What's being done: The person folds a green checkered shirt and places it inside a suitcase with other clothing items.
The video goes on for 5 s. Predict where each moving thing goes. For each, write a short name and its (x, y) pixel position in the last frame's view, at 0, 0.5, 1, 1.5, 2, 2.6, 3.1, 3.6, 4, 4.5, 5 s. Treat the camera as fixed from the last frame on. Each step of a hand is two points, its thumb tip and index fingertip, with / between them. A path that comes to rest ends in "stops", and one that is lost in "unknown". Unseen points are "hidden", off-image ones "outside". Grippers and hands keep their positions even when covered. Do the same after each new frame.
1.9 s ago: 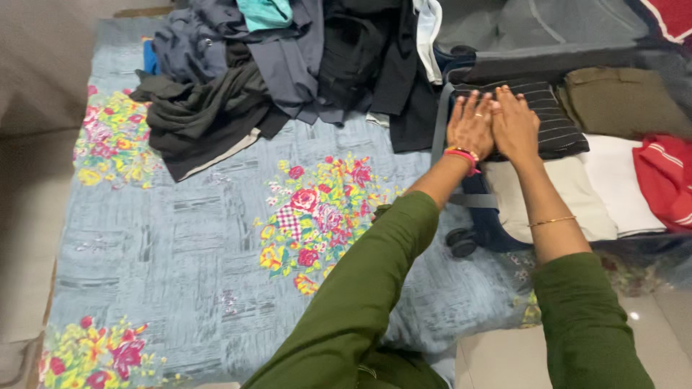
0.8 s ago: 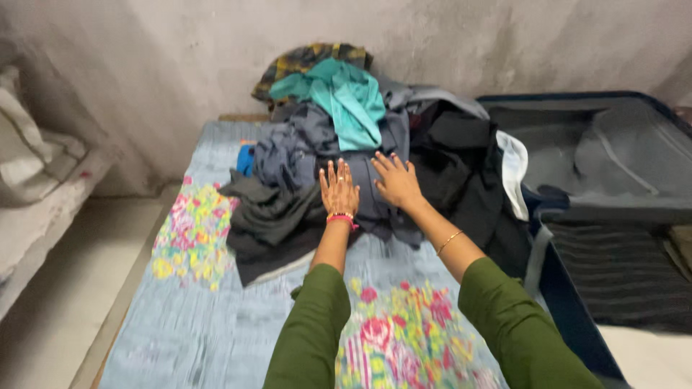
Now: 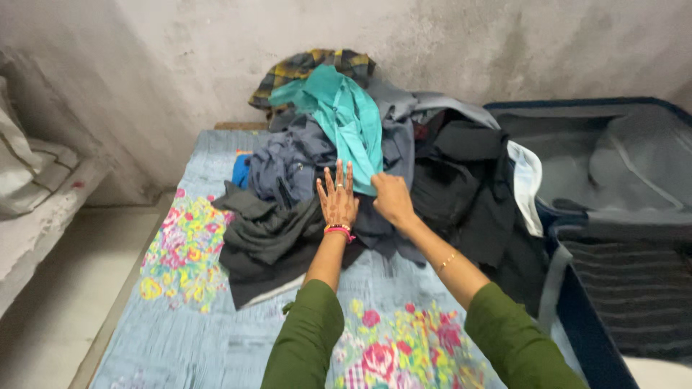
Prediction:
green checkered shirt: (348, 121) (381, 216) (404, 290) (399, 316) (410, 327) outside outside outside outside outside outside
left hand: (357, 200)/(348, 165) (382, 314)/(392, 304) outside outside outside (357, 322)/(348, 301) (396, 373)/(389, 342) outside outside/(267, 388) outside outside/(337, 383)
right hand: (379, 198)/(376, 187) (422, 343)/(408, 331) outside (412, 367)/(390, 330) (437, 362)/(433, 350) outside outside/(447, 373) outside outside outside outside

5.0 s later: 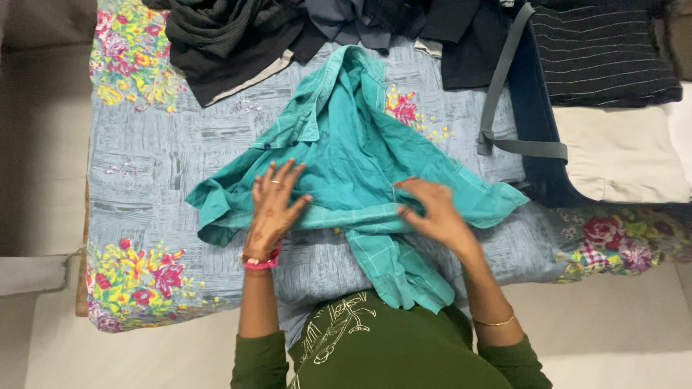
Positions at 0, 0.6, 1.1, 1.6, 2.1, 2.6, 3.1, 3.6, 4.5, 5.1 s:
green checkered shirt: (348, 168) (352, 166) (361, 186) (370, 181) (364, 159) (348, 148) (346, 153) (347, 151) (340, 159) (345, 157)
left hand: (311, 201)/(300, 169) (305, 216)/(311, 207) (287, 191)/(292, 183) (327, 170)/(334, 163) (278, 119)/(287, 118) (228, 77)/(222, 84) (358, 233)/(361, 219) (303, 222)/(302, 213) (319, 236)/(316, 193) (331, 195)/(334, 193)
right hand: (399, 212)/(398, 185) (441, 233)/(421, 190) (441, 221)/(436, 197) (365, 256)/(355, 231) (457, 185)/(453, 180) (474, 168)/(465, 167) (414, 211)/(453, 170) (495, 176)/(487, 173) (482, 181)/(478, 168) (380, 244)/(391, 224)

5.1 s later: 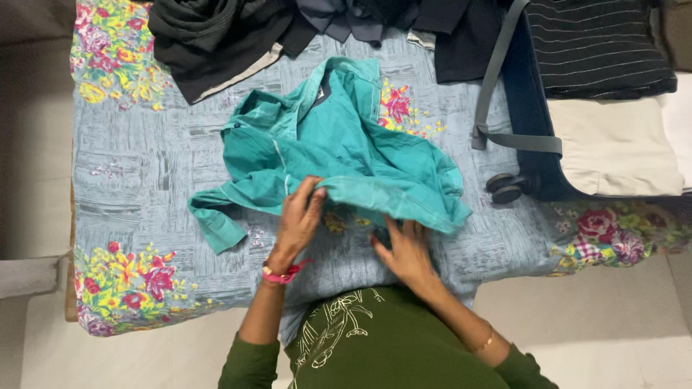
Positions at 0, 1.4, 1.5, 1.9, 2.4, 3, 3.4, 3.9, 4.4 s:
green checkered shirt: (335, 151) (368, 187) (363, 196) (356, 199) (357, 204) (353, 168) (359, 181) (362, 177) (361, 186)
left hand: (321, 191)/(325, 189) (293, 151)/(278, 142) (263, 141)/(246, 136) (298, 136)/(281, 118) (305, 151)/(293, 144) (267, 85)/(269, 54) (329, 121)/(321, 83) (332, 123)/(347, 111) (329, 135)/(333, 128)
right hand: (372, 239)/(383, 219) (474, 180)/(470, 154) (499, 200)/(491, 186) (441, 165)/(438, 152) (371, 108)/(375, 97) outside (378, 91)/(368, 81) (375, 107)/(367, 91) (379, 110)/(368, 94)

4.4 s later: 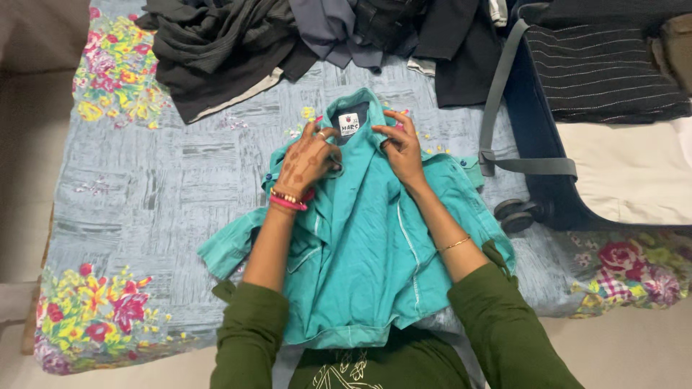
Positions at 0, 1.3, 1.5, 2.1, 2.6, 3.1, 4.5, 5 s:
left hand: (334, 167)/(337, 160) (356, 143)/(350, 138) (360, 147)/(351, 138) (359, 146)/(354, 136) (357, 150)/(355, 138) (358, 148)/(355, 142) (341, 162)/(335, 155) (344, 159)/(340, 154)
right hand: (385, 144)/(374, 127) (362, 148)/(357, 134) (361, 147)/(359, 134) (365, 144)/(361, 134) (366, 144)/(364, 134) (362, 149)/(362, 133) (378, 150)/(383, 144) (383, 156)/(383, 156)

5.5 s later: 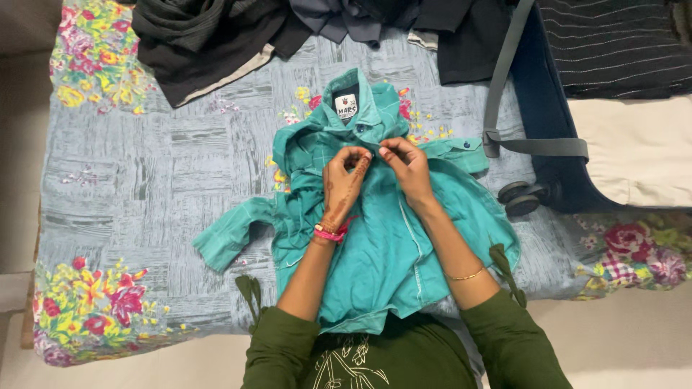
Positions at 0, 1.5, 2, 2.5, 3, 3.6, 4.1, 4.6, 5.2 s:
left hand: (368, 155)/(366, 154) (365, 155)/(364, 156) (364, 152)/(364, 151) (328, 177)/(326, 166) (334, 177)/(331, 171) (336, 179)/(334, 177) (382, 206)/(382, 204) (378, 211)/(378, 208) (381, 212)/(381, 205)
right hand: (382, 150)/(381, 147) (373, 161)/(377, 157) (371, 156)/(379, 154) (416, 172)/(412, 155) (403, 179)/(407, 173) (396, 195)/(399, 190) (394, 207)/(397, 204) (389, 213)/(392, 208) (385, 212)/(392, 209)

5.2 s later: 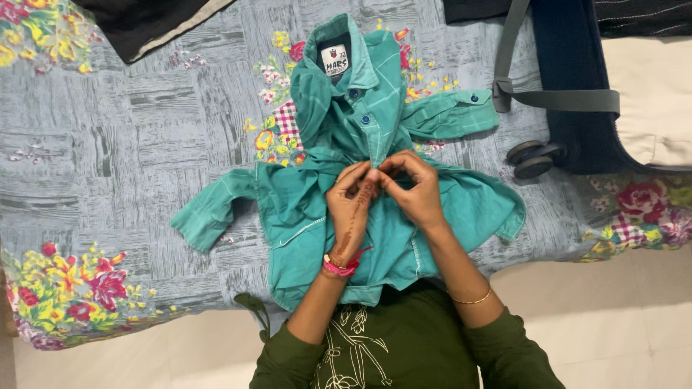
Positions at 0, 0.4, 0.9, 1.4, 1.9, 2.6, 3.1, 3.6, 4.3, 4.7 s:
green checkered shirt: (365, 171) (363, 168) (364, 169) (367, 180) (357, 182) (353, 189) stops
left hand: (373, 174)/(372, 164) (366, 173)/(363, 165) (365, 173)/(360, 165) (325, 186)/(323, 155) (329, 222)/(322, 217) (301, 215)/(290, 206) (366, 276)/(370, 257) (359, 236)/(357, 227) (371, 237)/(366, 230) (370, 237)/(364, 230)
right hand: (377, 174)/(384, 170) (373, 177)/(378, 167) (376, 171)/(378, 165) (422, 190)/(423, 175) (408, 223)/(413, 207) (405, 221)/(411, 215) (392, 229)/(395, 223) (385, 234)/(389, 231) (378, 241)/(383, 230) (374, 239)/(380, 230)

